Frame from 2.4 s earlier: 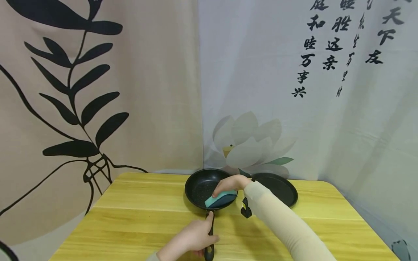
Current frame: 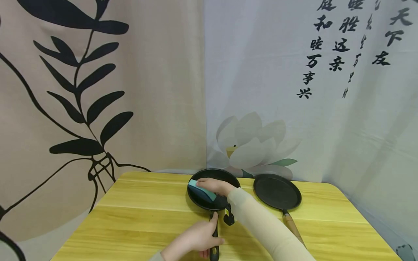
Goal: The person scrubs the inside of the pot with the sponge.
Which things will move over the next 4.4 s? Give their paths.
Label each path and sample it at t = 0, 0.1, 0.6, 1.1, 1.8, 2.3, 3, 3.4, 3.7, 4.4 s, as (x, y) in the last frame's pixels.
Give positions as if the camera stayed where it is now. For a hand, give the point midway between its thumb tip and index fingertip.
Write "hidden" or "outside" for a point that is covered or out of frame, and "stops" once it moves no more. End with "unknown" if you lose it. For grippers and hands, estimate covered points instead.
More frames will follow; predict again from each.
teal sponge: (202, 191) (202, 190) (203, 188) (204, 189) (206, 189) (209, 185) (215, 185) (218, 186) (219, 190) (217, 195)
right hand: (192, 182) (192, 182) (192, 182) (193, 187) (199, 191) (202, 188) (208, 186) (210, 188) (211, 191) (210, 198)

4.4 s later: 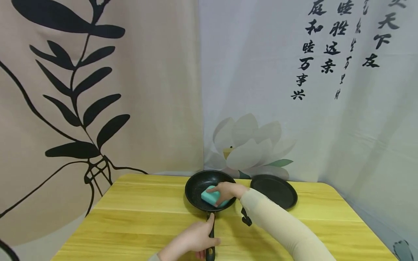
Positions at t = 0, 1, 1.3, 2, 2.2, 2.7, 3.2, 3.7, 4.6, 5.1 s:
teal sponge: (214, 196) (205, 198) (204, 196) (205, 190) (206, 189) (212, 188) (217, 190) (216, 187) (234, 180) (250, 176)
right hand: (207, 199) (196, 201) (195, 198) (197, 190) (198, 189) (202, 187) (207, 189) (208, 185) (227, 176) (242, 171)

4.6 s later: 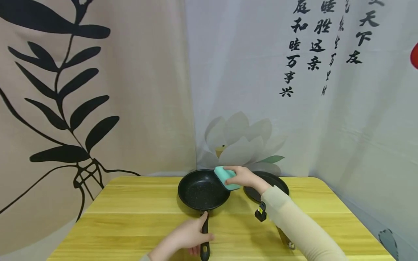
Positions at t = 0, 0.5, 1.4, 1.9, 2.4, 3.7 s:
teal sponge: (227, 178) (242, 173) (273, 171) (288, 175) (302, 181) (304, 189)
right hand: (220, 174) (234, 169) (265, 168) (281, 171) (295, 178) (297, 186)

